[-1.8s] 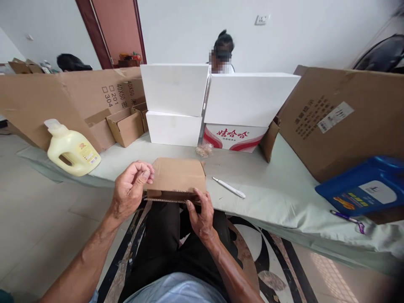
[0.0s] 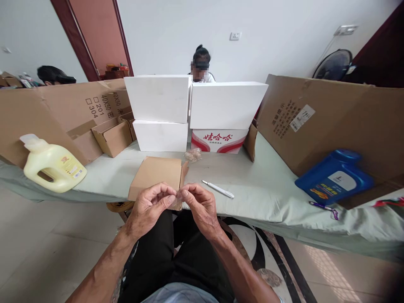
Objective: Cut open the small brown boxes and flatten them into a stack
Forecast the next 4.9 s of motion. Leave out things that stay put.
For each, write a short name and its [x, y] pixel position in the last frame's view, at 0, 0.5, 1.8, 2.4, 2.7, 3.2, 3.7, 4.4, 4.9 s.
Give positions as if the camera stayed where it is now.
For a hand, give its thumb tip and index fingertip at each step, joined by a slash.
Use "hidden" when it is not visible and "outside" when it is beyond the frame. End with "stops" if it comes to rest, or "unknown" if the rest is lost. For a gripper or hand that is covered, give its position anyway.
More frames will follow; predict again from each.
strip of clear tape: [178, 198] [177, 197] [172, 216] [179, 208] [183, 198] [199, 151] [191, 155] [186, 165] [160, 193]
left hand: [176, 195]/[175, 199] [176, 194]/[175, 198] [171, 205]/[175, 210] [178, 204]/[179, 210] [177, 195]/[178, 194] [139, 185]/[138, 182] [139, 199]/[140, 183] [141, 186]/[142, 186] [157, 198]/[161, 190]
right hand: [182, 190]/[179, 195] [178, 197]/[176, 197] [182, 217]/[180, 213] [182, 204]/[180, 207] [188, 189]/[188, 195] [200, 149]/[198, 153] [193, 156]/[192, 157] [186, 168]/[184, 168] [158, 193]/[156, 187]

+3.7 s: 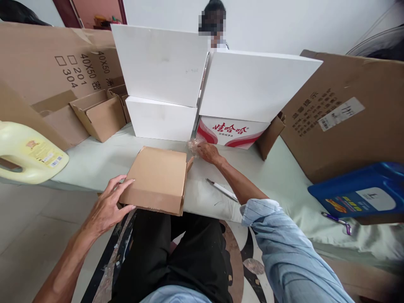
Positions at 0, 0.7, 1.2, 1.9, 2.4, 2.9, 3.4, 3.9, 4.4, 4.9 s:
small brown cardboard box: [157, 179] [160, 184] [159, 180] [159, 180] [159, 180] [159, 180] [158, 180] [157, 192] [160, 203] [159, 223]
strip of clear tape: [196, 146] [193, 167] [158, 212] [168, 203] [185, 181] [198, 147] [195, 149] hidden hidden hidden
left hand: [131, 201]/[132, 182] [133, 190]/[135, 188] [153, 219]/[159, 202] [163, 216]/[170, 192] [155, 203]/[161, 185] [126, 195]/[129, 187] [131, 201]/[136, 186] [123, 188]/[132, 181] [122, 173]/[125, 172] [125, 192]/[131, 193]
right hand: [198, 148]/[197, 149] [193, 170]/[190, 169] [156, 219]/[153, 203] [167, 204]/[166, 202] [186, 179]/[183, 185] [200, 149]/[198, 151] [196, 154]/[196, 153] [207, 150]/[204, 152] [195, 170]/[194, 157] [176, 187]/[176, 151]

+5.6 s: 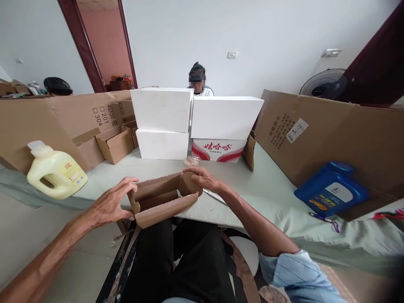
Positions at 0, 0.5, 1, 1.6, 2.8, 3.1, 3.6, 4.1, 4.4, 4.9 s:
small brown cardboard box: [165, 199] [171, 193] [180, 201] [208, 180] [264, 151] [253, 150] stops
left hand: [130, 209]/[132, 196] [142, 177]/[127, 174] unknown
right hand: [190, 178]/[182, 174] [206, 181]/[184, 183] [212, 214]/[203, 204] [235, 206]/[228, 192] [266, 168]/[262, 166] [255, 163]/[254, 157] [256, 170]/[258, 162] [257, 168]/[257, 165] [215, 201]/[217, 199] [216, 195]/[217, 196]

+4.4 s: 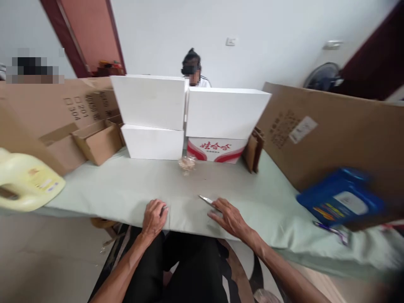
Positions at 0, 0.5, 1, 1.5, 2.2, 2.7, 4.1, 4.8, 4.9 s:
small brown cardboard box: [98, 141] [98, 141] [98, 141] [101, 141] [90, 157] [154, 197] [152, 204] stops
left hand: [164, 207]/[165, 208] [163, 206]/[164, 207] [154, 198]/[155, 195] [97, 143]/[89, 130] [68, 162]/[69, 164] [109, 213]/[114, 217] [151, 193]/[157, 189] [127, 214]/[125, 215] [122, 219]/[121, 218]
right hand: [210, 208]/[212, 205] [212, 201]/[212, 201] [204, 192]/[204, 194] [204, 193]/[205, 193] [205, 192]/[205, 193] [213, 195]/[214, 196] [171, 192]/[165, 183] [175, 208]/[174, 194] [176, 211]/[175, 197]

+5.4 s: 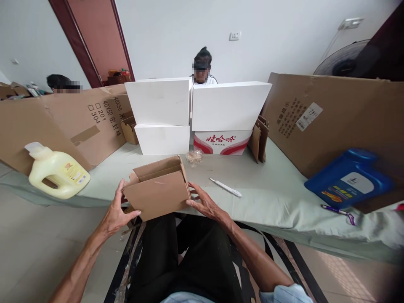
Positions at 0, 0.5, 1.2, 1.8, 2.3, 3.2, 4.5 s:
small brown cardboard box: [158, 189] [157, 182] [168, 189] [170, 192] [168, 196] [168, 196] [165, 192]
white utility knife: [226, 187] [226, 187] [226, 187] [222, 170] [169, 193] [169, 190] [224, 194]
left hand: [140, 207]/[125, 180] [139, 192]/[134, 179] [149, 204]/[141, 179] [148, 209]/[137, 196] [149, 214]/[138, 208] [149, 213]/[138, 206] [152, 193]/[153, 181]
right hand: [187, 200]/[187, 181] [189, 203]/[187, 179] [200, 177]/[196, 184] [226, 177]/[224, 180] [187, 192]/[190, 197] [188, 183]/[197, 191] [180, 188]/[179, 175]

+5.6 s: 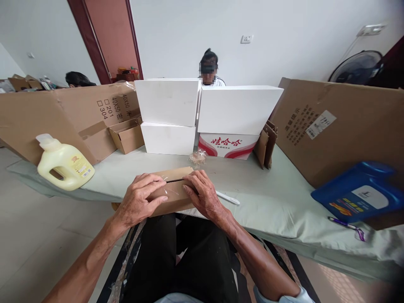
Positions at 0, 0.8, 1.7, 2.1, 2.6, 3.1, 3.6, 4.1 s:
small brown cardboard box: [169, 192] [169, 191] [170, 192] [170, 192] [170, 193] [171, 194] [170, 194] [165, 208]
strip of clear tape: [166, 190] [165, 185] [166, 187] [167, 186] [168, 186] [170, 185] [172, 185] [136, 176]
left hand: [164, 192]/[168, 185] [162, 189]/[166, 188] [161, 190]/[165, 192] [160, 187]/[164, 193] [161, 190]/[165, 195] [164, 188]/[166, 194] [167, 181]/[170, 190] [138, 172]/[145, 175]
right hand: [185, 184]/[181, 182] [186, 183]/[182, 183] [186, 183]/[182, 182] [186, 184]/[183, 185] [186, 184]/[183, 186] [186, 185]/[183, 186] [184, 187]/[181, 188] [190, 211]/[186, 212]

